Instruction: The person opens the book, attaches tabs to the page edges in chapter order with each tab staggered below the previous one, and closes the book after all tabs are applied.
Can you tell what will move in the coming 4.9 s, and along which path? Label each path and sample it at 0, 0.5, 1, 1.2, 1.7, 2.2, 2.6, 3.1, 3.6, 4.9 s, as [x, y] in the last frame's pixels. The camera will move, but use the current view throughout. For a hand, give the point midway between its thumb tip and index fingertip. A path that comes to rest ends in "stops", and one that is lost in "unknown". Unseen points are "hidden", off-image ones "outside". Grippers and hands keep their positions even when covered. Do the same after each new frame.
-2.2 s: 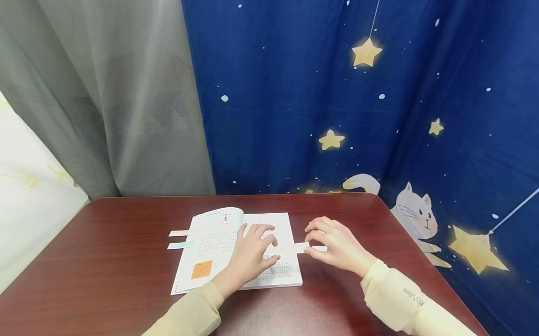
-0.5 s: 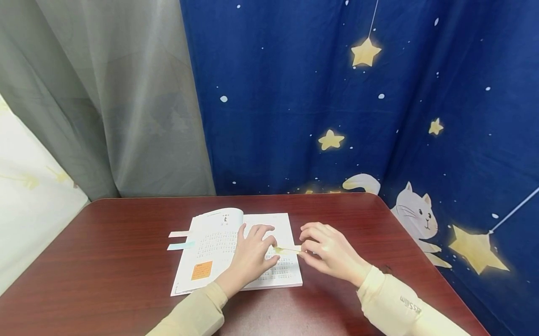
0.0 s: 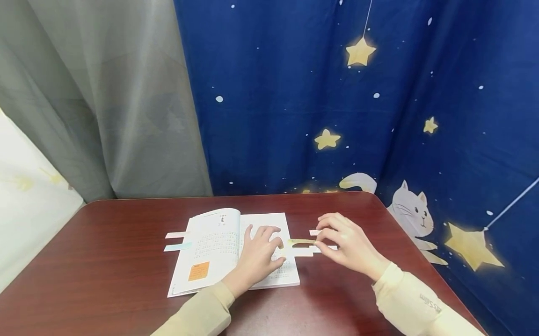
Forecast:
yellow sticky tab: [302, 242] [328, 232] [332, 232] [332, 232] [332, 232] [331, 232] [328, 233] [319, 228] [306, 234] [305, 252]
yellow sticky tab: [299, 252] [323, 261] [334, 267] [335, 268] [335, 269] stops
left hand: [278, 255] [301, 262] [314, 267] [316, 267] [318, 268] [317, 272] [314, 271] [281, 244] [278, 237] [286, 251]
right hand: [312, 242] [339, 236] [345, 236] unknown

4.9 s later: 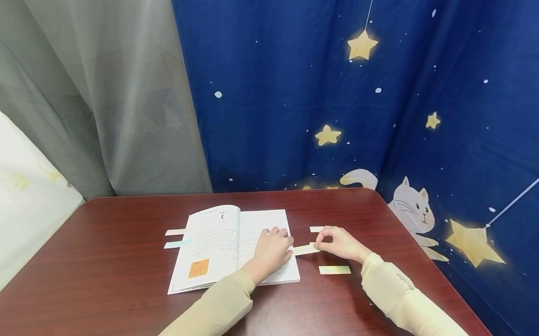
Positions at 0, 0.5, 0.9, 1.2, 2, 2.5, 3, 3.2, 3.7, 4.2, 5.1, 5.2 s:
left hand: [286, 249] [288, 251] [288, 252] [288, 252] [286, 250] [288, 251] [279, 241] [276, 238] [238, 241] [206, 271] [186, 283] [181, 283]
right hand: [311, 247] [312, 248] [312, 249] [312, 249] [312, 249] [311, 249] [311, 246] [311, 244] [307, 239] [290, 246] [279, 271] [279, 273]

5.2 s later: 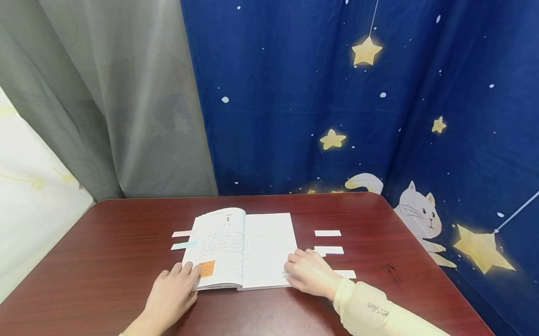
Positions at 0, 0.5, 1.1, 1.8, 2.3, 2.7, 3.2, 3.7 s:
green-covered paperback book: [242, 250] [242, 246] [249, 243] [268, 244] [271, 247] [270, 251] stops
left hand: [187, 284] [183, 265] [205, 246] [250, 255] [252, 262] stops
right hand: [284, 276] [283, 275] [283, 272] [287, 252] [296, 252] [282, 255] [278, 256] [278, 256]

